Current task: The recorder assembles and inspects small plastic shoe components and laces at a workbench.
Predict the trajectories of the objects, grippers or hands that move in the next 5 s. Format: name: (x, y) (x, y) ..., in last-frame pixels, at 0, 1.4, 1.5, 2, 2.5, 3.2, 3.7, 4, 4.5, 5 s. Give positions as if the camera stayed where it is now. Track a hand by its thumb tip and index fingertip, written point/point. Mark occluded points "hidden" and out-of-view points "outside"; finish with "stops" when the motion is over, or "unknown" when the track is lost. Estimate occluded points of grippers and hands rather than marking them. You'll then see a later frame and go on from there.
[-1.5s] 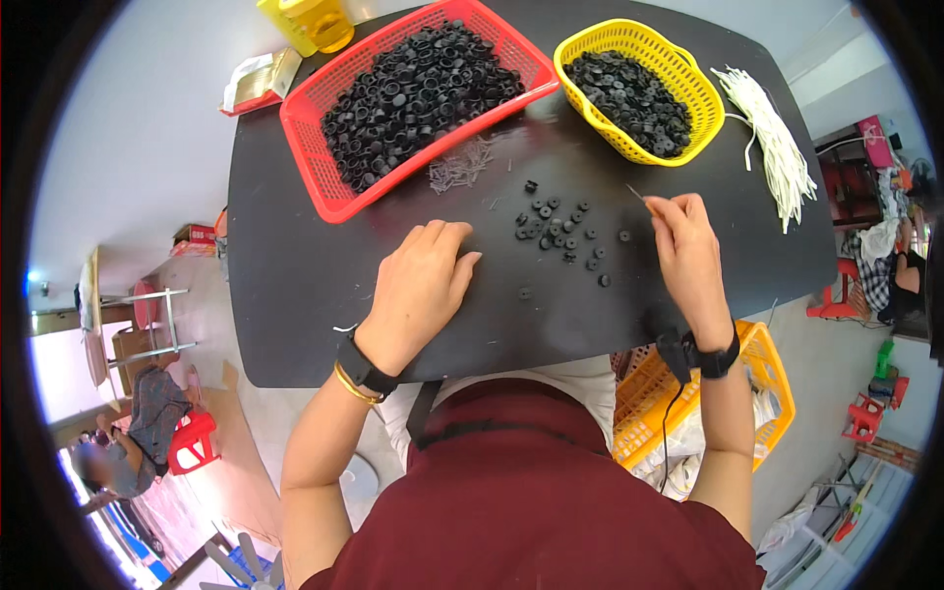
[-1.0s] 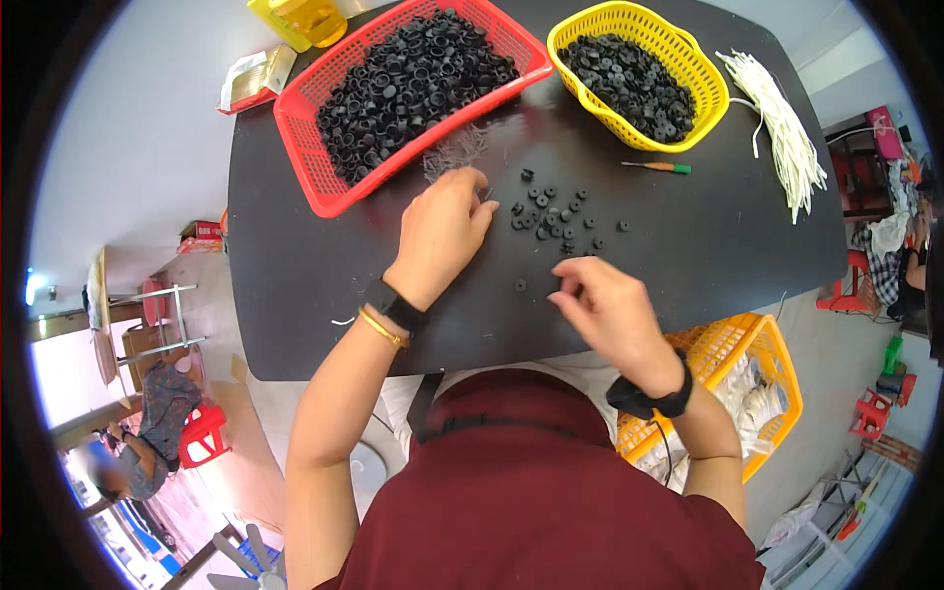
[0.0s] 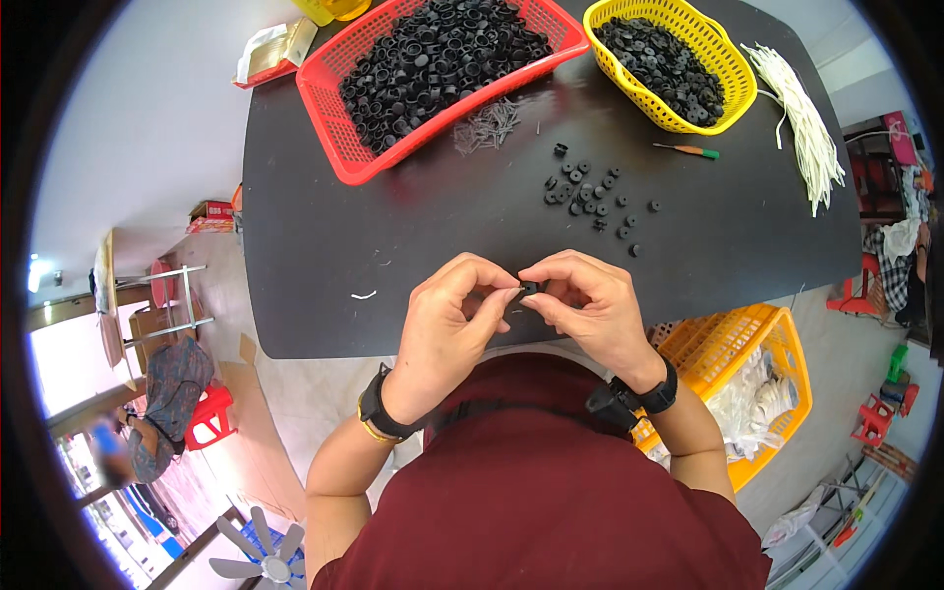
red plastic basket of black caps: (438, 71) (436, 48) (434, 52) (347, 133) (359, 164) stops
small black plastic disc: (529, 288) (557, 256) (554, 263) (533, 290) (525, 283) (501, 288) (505, 299) (503, 304) (514, 312) (520, 303)
small gray pin: (519, 291) (550, 259) (546, 263) (528, 292) (519, 286) (494, 290) (498, 300) (495, 305) (509, 316) (515, 307)
black plastic cap: hidden hidden hidden hidden hidden (466, 298) (487, 302) (483, 304) stops
left hand: (509, 290)/(510, 287) (444, 126)/(401, 125) (438, 140)/(397, 150) (406, 200)/(378, 216) (385, 196)/(374, 176) (471, 316)/(462, 285) (482, 320)/(482, 289) (483, 319)/(484, 291) (477, 326)/(478, 293) (484, 324)/(483, 286)
right hand: (533, 301)/(527, 278) (562, 266)/(550, 247) (559, 272)/(545, 254) (541, 298)/(526, 281) (530, 292)/(515, 273) (507, 300)/(501, 274) (510, 310)/(504, 285) (510, 319)/(504, 295) (519, 320)/(507, 298) (529, 311)/(519, 287)

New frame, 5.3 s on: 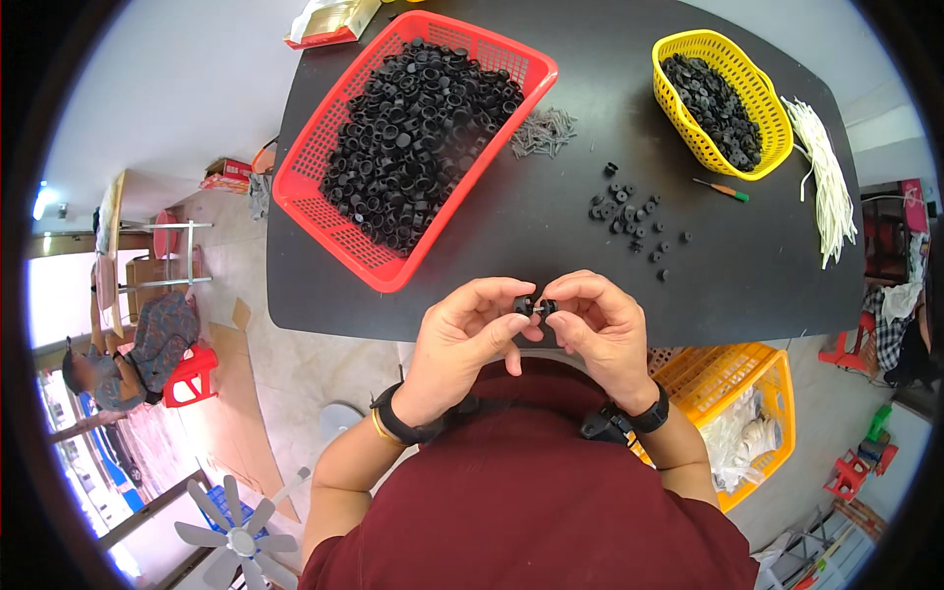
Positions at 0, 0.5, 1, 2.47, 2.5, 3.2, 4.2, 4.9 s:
small black plastic disc: (547, 307) (534, 312) (529, 311) (549, 324) (549, 324) (546, 329) stops
black plastic cap: (524, 305) (515, 308) (516, 311) (539, 324) (539, 324) (535, 331) (530, 327) (527, 332)
left hand: (519, 319)/(530, 284) (502, 315)/(520, 286) (505, 323)/(521, 290) (529, 340)/(541, 304) (530, 341)/(543, 304) (529, 346)/(541, 315) (523, 343)/(535, 305) (518, 348)/(532, 310)
right hand: (552, 322)/(550, 296) (539, 321)/(541, 303) (534, 322)/(538, 301) (548, 337)/(545, 317) (549, 338)/(546, 317) (545, 343)/(547, 320) stops

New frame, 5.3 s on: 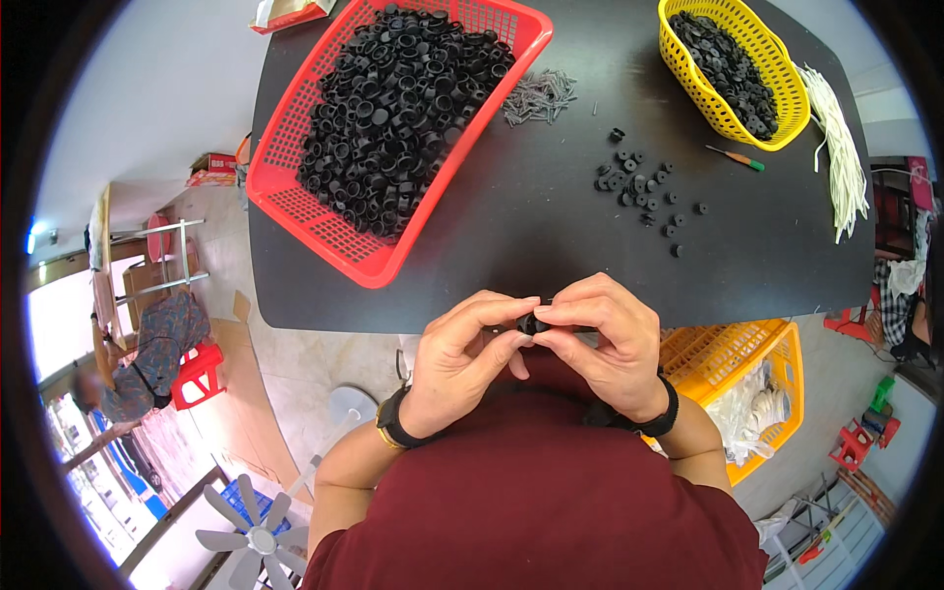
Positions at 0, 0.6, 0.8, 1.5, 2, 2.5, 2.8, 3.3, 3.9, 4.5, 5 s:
small black plastic disc: (538, 322) (537, 325) (536, 325) (544, 328) (542, 323) (553, 296) (557, 296) (554, 297) (602, 245) (592, 260) (596, 265)
small gray pin: hidden hidden hidden hidden hidden (541, 296) (550, 298) (547, 259) (543, 223) (547, 198) (545, 201)
black plastic cap: (528, 324) (525, 327) (525, 326) (526, 330) (525, 328) (528, 301) (540, 302) (539, 304) (529, 221) hidden hidden
left hand: (518, 337)/(534, 301) (518, 340)/(533, 305) (516, 340)/(533, 305) (515, 343)/(534, 310) (516, 343)/(532, 307) (522, 315)/(531, 285) (536, 319)/(548, 288) (531, 321)/(545, 288) (525, 234)/(526, 212) (505, 212)/(505, 200) (529, 204)/(526, 186)
right hand: (540, 332)/(544, 311) (540, 336)/(543, 314) (540, 337)/(543, 314) (546, 340)/(551, 318) (548, 334)/(549, 311) (563, 305)/(552, 282) (569, 304)/(559, 284) (564, 307)/(554, 286) (604, 260)/(599, 241) (596, 272)/(592, 253) (602, 276)/(598, 257)

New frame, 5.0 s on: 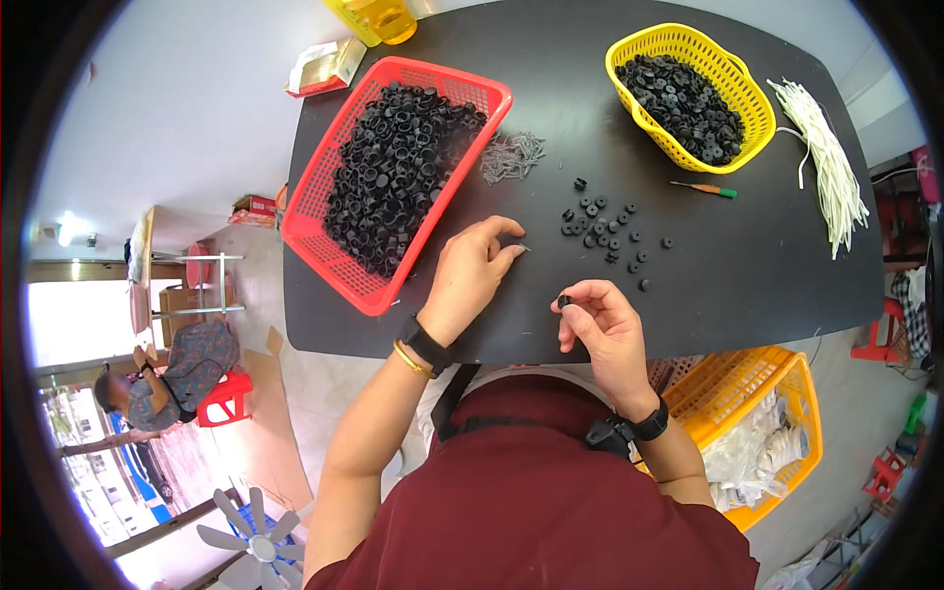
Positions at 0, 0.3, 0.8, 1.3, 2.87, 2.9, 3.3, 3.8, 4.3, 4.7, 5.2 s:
small black plastic disc: (565, 301) (570, 295) (558, 323) (544, 331) (536, 316) (535, 315) (530, 314) (517, 330) (504, 328) stops
small gray pin: (525, 248) (542, 273) (546, 324) (536, 332) (531, 317) (530, 316) (525, 314) (508, 332) (498, 327) stops
black plastic cap: hidden hidden hidden hidden (512, 327) (511, 326) (504, 324) (487, 329) stops
left hand: (513, 251)/(510, 235) (531, 277)/(523, 272) (534, 328)/(528, 323) (521, 335)/(519, 328) (504, 344)/(512, 312) (504, 344)/(512, 312) (495, 336)/(506, 307) (475, 335)/(496, 315) stops
right hand: (569, 310)/(568, 293) (575, 303)/(571, 287) (564, 327)/(560, 309) (547, 339)/(544, 319) (544, 319)/(538, 308) (545, 316)/(537, 307) (542, 312)/(532, 306) (522, 338)/(522, 321) (508, 338)/(514, 319) stops

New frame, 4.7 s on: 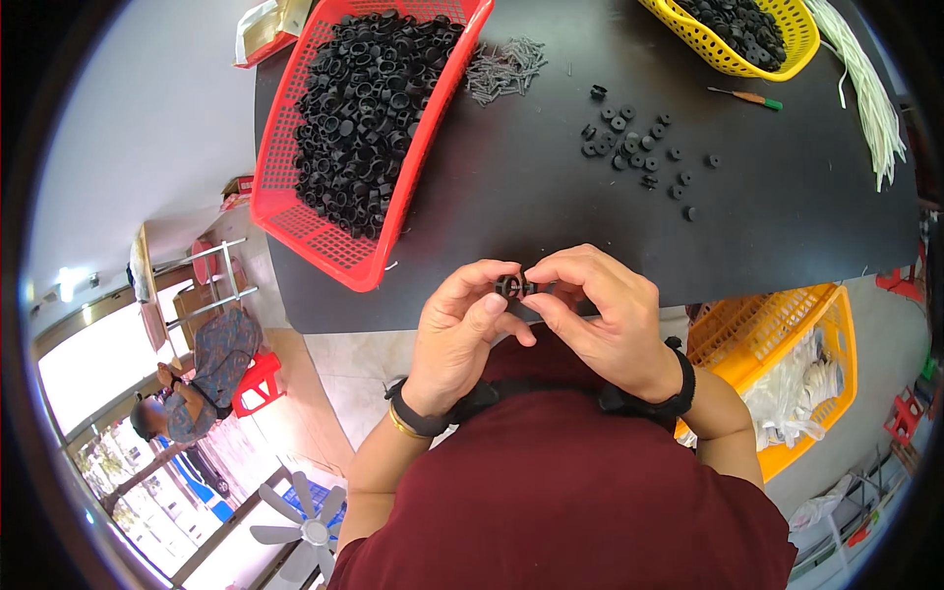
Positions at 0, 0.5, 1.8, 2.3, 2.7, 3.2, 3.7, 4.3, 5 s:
small black plastic disc: (528, 286) (528, 287) (522, 287) (521, 292) (520, 294) (533, 310) (558, 334) (553, 334) (558, 322)
black plastic cap: (507, 286) (502, 284) (502, 287) (505, 292) (509, 296) (525, 312) (553, 333) (550, 335) (557, 322)
left hand: (493, 298)/(511, 268) (488, 294)/(509, 266) (487, 295)/(505, 262) (493, 302)/(508, 267) (502, 305)/(514, 276) (514, 322)/(525, 289) (544, 345)/(559, 320) (538, 351)/(556, 329) (548, 342)/(559, 305)
right hand: (533, 294)/(541, 276) (536, 295)/(542, 275) (532, 298)/(538, 278) (531, 300)/(538, 284) (529, 303)/(533, 288) (533, 327)/(536, 304) (554, 351)/(552, 323) (549, 351)/(554, 322) (563, 325)/(534, 317)

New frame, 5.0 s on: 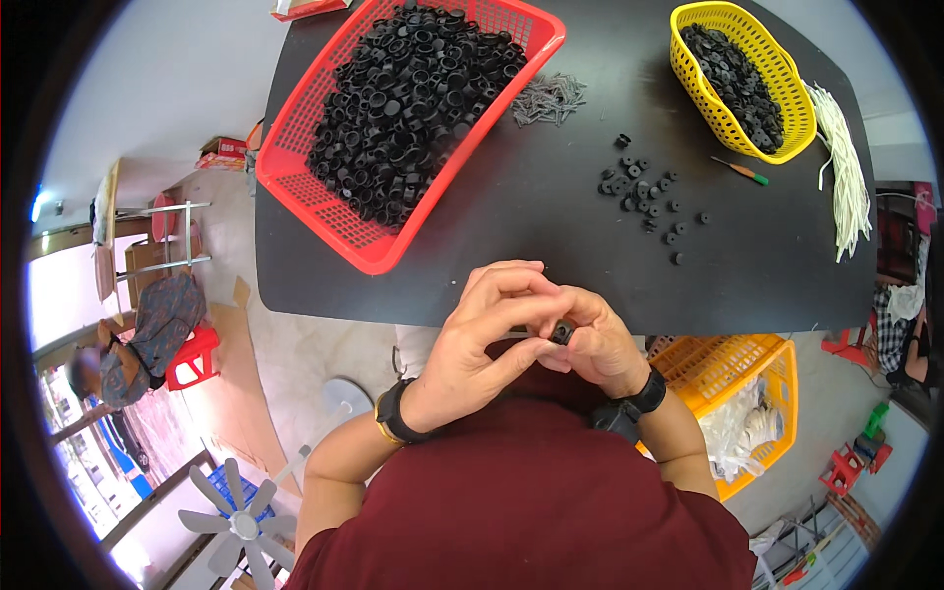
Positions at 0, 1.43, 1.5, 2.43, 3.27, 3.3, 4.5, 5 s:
small black plastic disc: (562, 333) (561, 315) (555, 315) (530, 290) (543, 294) (542, 294) (546, 300) (571, 311)
black plastic cap: (561, 333) (560, 315) (553, 315) (528, 290) (541, 293) (541, 294) (545, 300) (570, 311)
left hand: (548, 351)/(568, 317) (548, 338)/(560, 293) (544, 335)/(558, 293) (504, 283)/(541, 284) (510, 286)/(546, 286) (511, 286)/(547, 286) (503, 292)/(535, 287) (462, 308)/(494, 303)
right hand: (565, 337)/(537, 327) (580, 308)/(546, 315) (575, 304)/(540, 312) (531, 298)/(537, 274) (540, 296)/(548, 286) (540, 295)/(548, 286) (545, 302)/(548, 284) (555, 314)/(564, 290)

